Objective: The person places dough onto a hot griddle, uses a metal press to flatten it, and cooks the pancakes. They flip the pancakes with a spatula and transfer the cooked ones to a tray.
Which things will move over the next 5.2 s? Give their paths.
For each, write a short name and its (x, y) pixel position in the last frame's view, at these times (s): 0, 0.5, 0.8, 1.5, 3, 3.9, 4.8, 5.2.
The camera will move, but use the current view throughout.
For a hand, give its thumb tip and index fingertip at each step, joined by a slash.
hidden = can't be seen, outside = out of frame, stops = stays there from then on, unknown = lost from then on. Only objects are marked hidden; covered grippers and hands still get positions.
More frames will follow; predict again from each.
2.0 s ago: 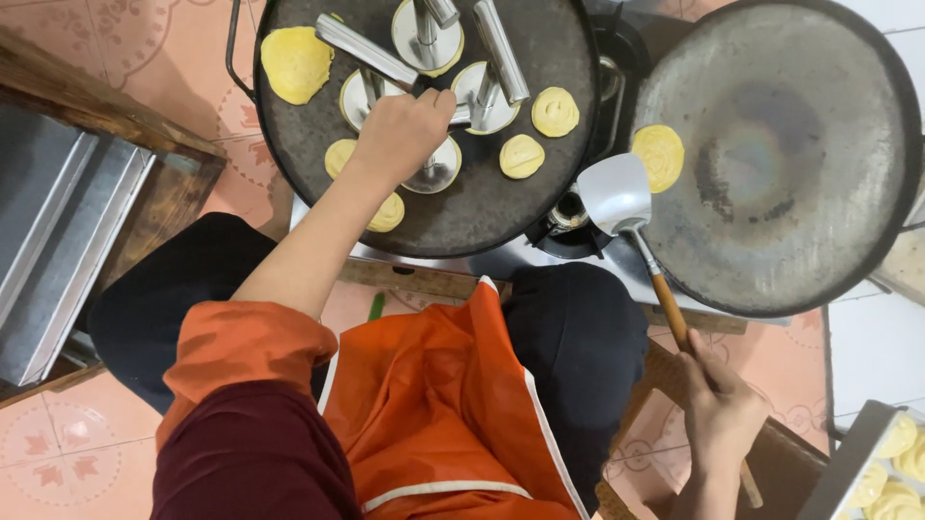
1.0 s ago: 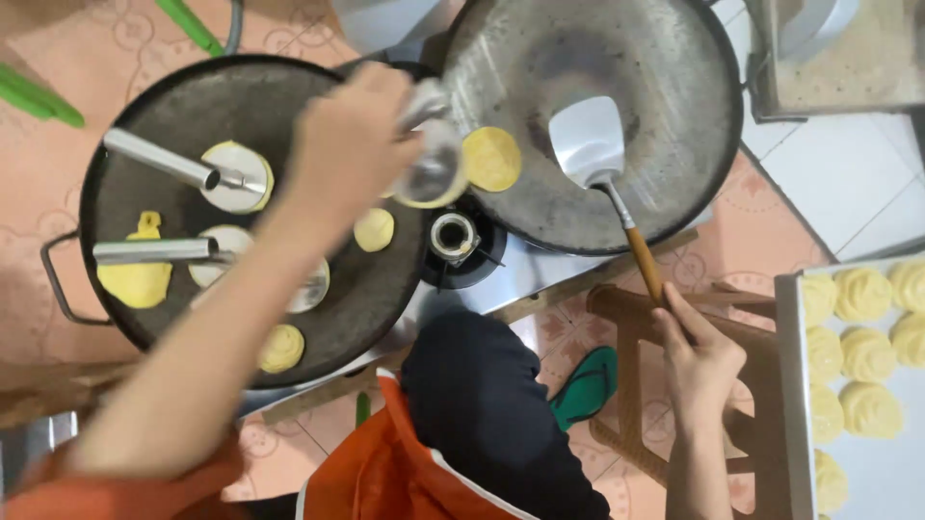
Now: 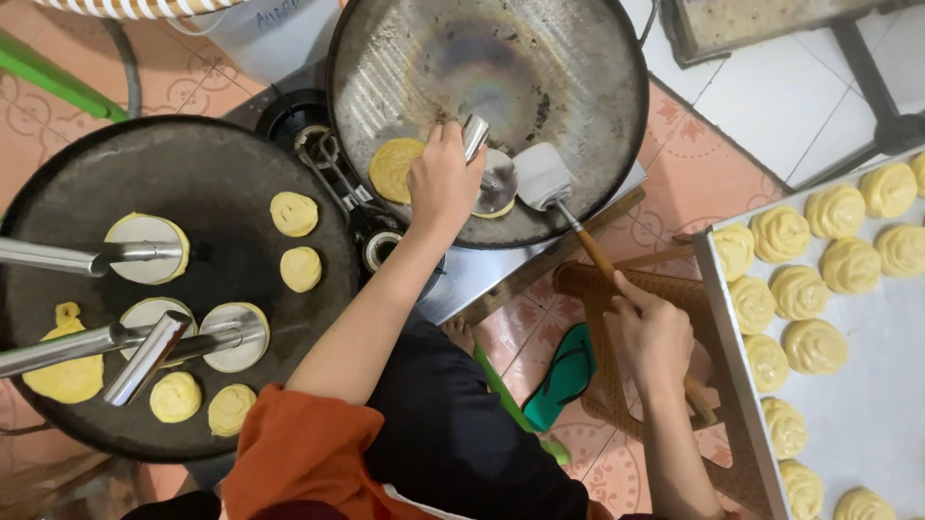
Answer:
metal spatula with wooden handle: (581, 231) (598, 224) (540, 239) (541, 236) (321, 235) (482, 221) (467, 231) (474, 231)
round metal press with T-handle: (484, 166) (413, 177) (138, 413) outside outside (227, 249) (220, 253) (218, 260)
flat yellow pancake: (496, 211) (496, 211) (452, 213) (485, 201) stops
yellow dough round: (293, 214) (293, 214) (293, 214) (293, 214) (217, 222) hidden hidden hidden
left hand: (481, 146)/(462, 148) (391, 146)/(376, 169) (72, 444)/(69, 461) outside outside (237, 240)/(208, 236) (228, 241)/(208, 231) (227, 241)/(206, 230)
right hand: (619, 303)/(619, 275) (643, 281)/(631, 260) (597, 285)/(590, 264) (592, 290)/(586, 262) (402, 251)/(385, 250) (535, 290)/(534, 264) (520, 295)/(516, 273) (526, 297)/(526, 271)

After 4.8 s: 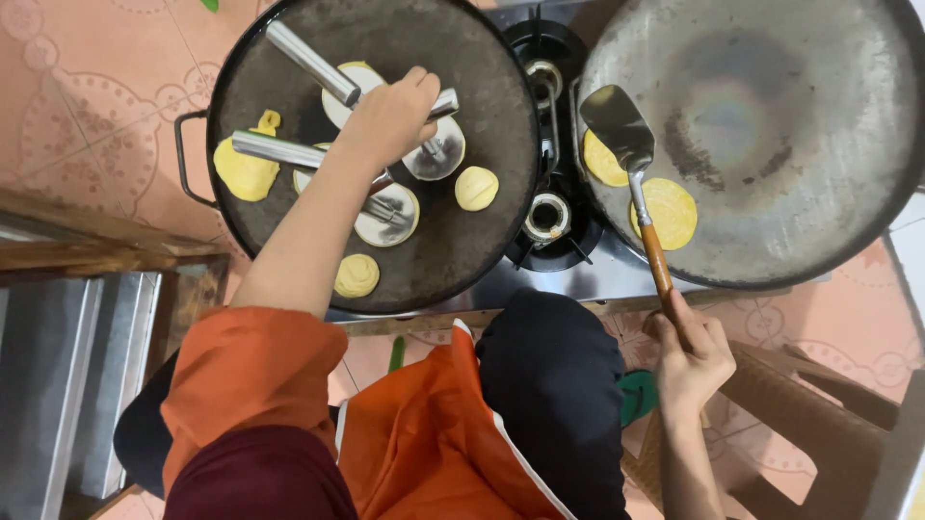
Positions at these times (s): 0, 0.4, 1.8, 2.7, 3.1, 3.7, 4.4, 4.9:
metal spatula with wooden handle: (647, 231) (652, 234) (795, 275) (779, 223) (787, 216) (773, 195) (712, 170) (692, 110)
round metal press with T-handle: (301, 162) (301, 162) (587, 107) (747, 111) (750, 104) (722, 88) outside (256, 181)
flat yellow pancake: hidden hidden (617, 146) (763, 138) (743, 140) (724, 130) (704, 66) (613, 26)
left hand: (422, 124)/(417, 107) (422, 123)/(416, 104) (558, 102)/(539, 81) (748, 95)/(728, 76) (749, 89)/(729, 75) (716, 73)/(691, 64) outside (201, 274)/(166, 231)
right hand: (664, 317)/(678, 295) (667, 321)/(687, 298) (766, 378)/(801, 358) (761, 301)/(780, 276) (762, 295)/(780, 271) (756, 275)/(773, 249) (708, 236)/(720, 215) (711, 185)/(716, 160)

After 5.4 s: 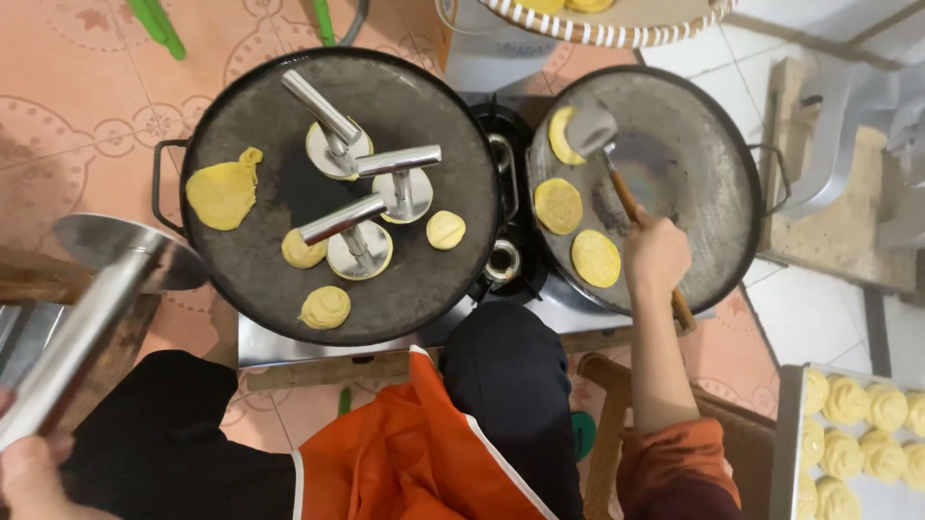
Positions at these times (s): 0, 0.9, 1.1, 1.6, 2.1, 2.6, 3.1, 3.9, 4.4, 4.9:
metal spatula with wooden handle: (622, 188) (449, 318) (384, 320) (376, 370) (403, 397) (410, 397) (405, 399) (574, 368) (711, 291) (691, 270)
round metal press with T-handle: (79, 332) (100, 328) (24, 377) (139, 299) (284, 200) (289, 217) (294, 211) (276, 201) stops
flat yellow pancake: (564, 136) (554, 154) stops
left hand: (23, 430)/(21, 401) (125, 316)/(94, 329) (78, 343)/(46, 363) (197, 264)/(163, 256) (302, 166)/(294, 160) (295, 176)/(307, 172) (301, 165)/(312, 153) (305, 142)/(300, 126) (326, 107)/(339, 105) unknown
right hand: (636, 225)/(634, 212) (544, 382)/(532, 356) (440, 354)/(431, 331) (441, 405)/(428, 380) (472, 436)/(458, 410) (476, 434)/(463, 408) (470, 438)/(459, 411) (658, 448)/(620, 415) (729, 395)/(732, 367) (694, 346)/(706, 325)

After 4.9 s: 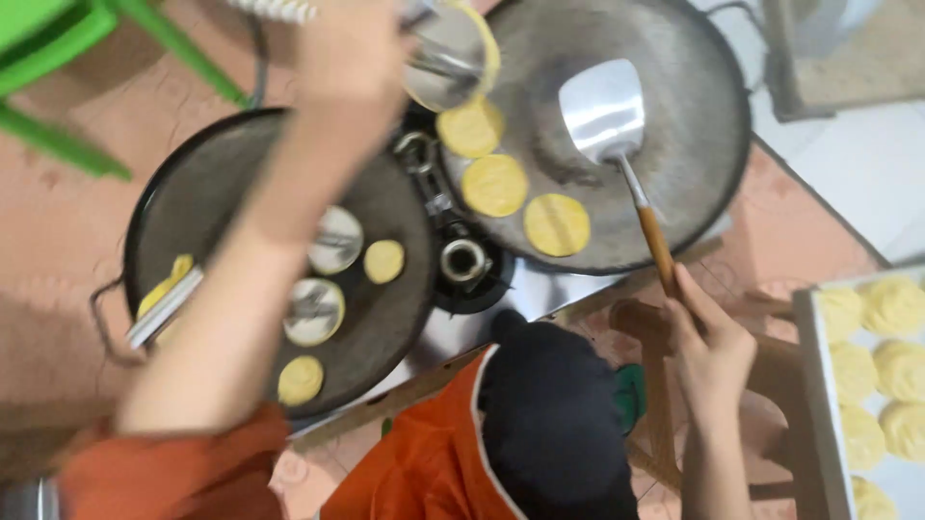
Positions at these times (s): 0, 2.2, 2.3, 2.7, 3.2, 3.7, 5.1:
metal spatula with wooden handle: (645, 214) (563, 108) (571, 98) (596, 97) (432, 345) (389, 266) (434, 261)
round metal press with T-handle: hidden hidden (109, 445) (103, 468) outside outside (145, 486)
flat yellow pancake: hidden (488, 45) (493, 71) stops
yellow dough round: (383, 260) (383, 260) (383, 260) (383, 260) (383, 260) (383, 260) (274, 277)
right hand: (673, 303)/(682, 272) (593, 151)/(597, 134) (612, 147)/(602, 126) (646, 159)/(641, 124) (518, 388)/(506, 355) (459, 261)/(427, 265) (501, 299)/(490, 278)

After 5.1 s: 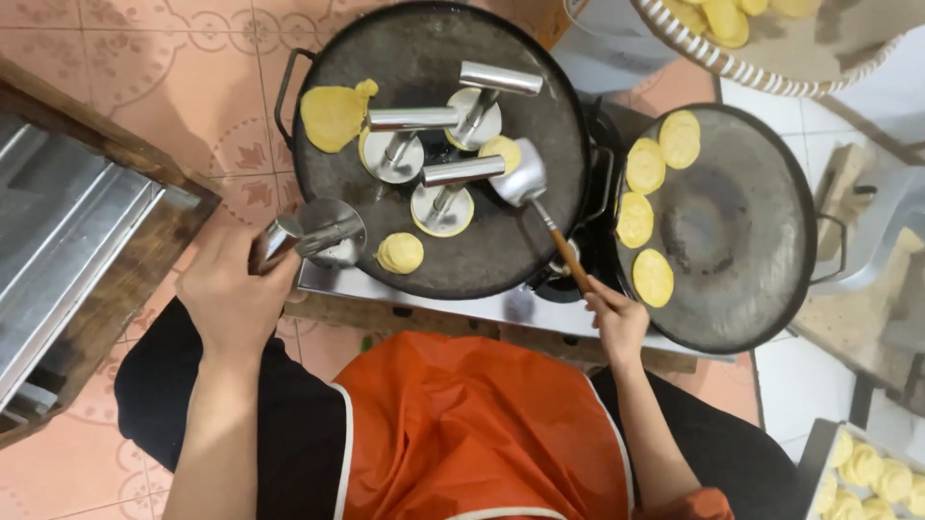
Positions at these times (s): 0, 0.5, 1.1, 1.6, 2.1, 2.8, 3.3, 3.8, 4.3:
metal spatula with wooden handle: (556, 235) (565, 242) (685, 206) (701, 232) (690, 228) (679, 218) (758, 237) (774, 324) (736, 305)
round metal press with T-handle: (308, 238) (394, 239) (534, 148) (522, 158) (516, 159) (512, 158) (513, 147) stops
round metal press with T-handle: (451, 191) (451, 191) (451, 191) (451, 191) (451, 191) (451, 191) (451, 191) (565, 205) (731, 206)
flat yellow pancake: (442, 220) (442, 220) (442, 220) (442, 220) (442, 220) (442, 220) (442, 220) (565, 229) (723, 234)
yellow dough round: (499, 155) (518, 191) hidden hidden hidden hidden hidden hidden hidden
left hand: (276, 240)/(263, 249) (352, 257)/(344, 259) (525, 140)/(531, 118) (509, 148)/(517, 135) (502, 150)/(513, 134) (503, 150)/(515, 134) (517, 162)/(509, 117) (555, 201)/(552, 178) (739, 191)/(733, 180)
right hand: (591, 298)/(594, 277) (605, 303)/(603, 283) (683, 303)/(707, 287) (698, 323)/(720, 308) (690, 320)/(714, 306) (686, 307)/(705, 293) (747, 345)/(769, 316) (757, 427)/(770, 421) (725, 371)/(729, 351)

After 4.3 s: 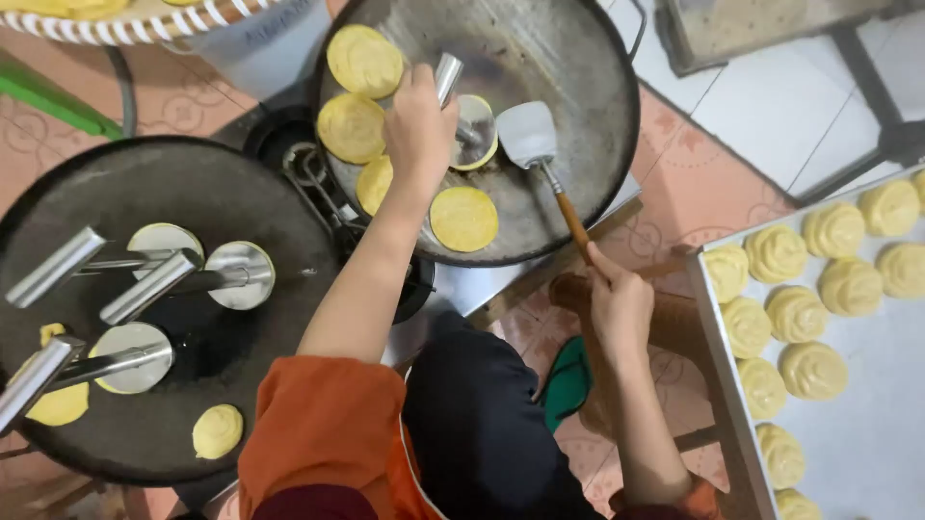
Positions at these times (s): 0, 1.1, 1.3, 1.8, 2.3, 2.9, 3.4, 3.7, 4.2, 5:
metal spatula with wooden handle: (561, 196) (565, 203) (516, 202) (503, 78) (515, 88) (294, 404) (319, 338) (334, 357) (330, 354) (327, 361)
round metal press with T-handle: (460, 116) (297, 107) (72, 341) outside outside outside outside (159, 414) (198, 367) (196, 365)
flat yellow pancake: (481, 147) (400, 151) (409, 156) outside (415, 24) stops
yellow dough round: (217, 430) (217, 430) (217, 430) (217, 430) (217, 430) (157, 506) outside hidden hidden hidden
left hand: (453, 94)/(433, 92) (249, 109)/(234, 138) outside outside outside outside outside (158, 404)/(127, 411) (184, 354)/(162, 349) (181, 355)/(169, 345)
right hand: (599, 273)/(593, 245) (603, 246)/(592, 223) (566, 246)/(555, 229) (544, 160)/(527, 123) (592, 180)/(586, 148) (368, 395)/(343, 385) (416, 366)/(385, 363) (430, 404)/(403, 388) (423, 417)/(403, 392) (420, 419)/(398, 402)

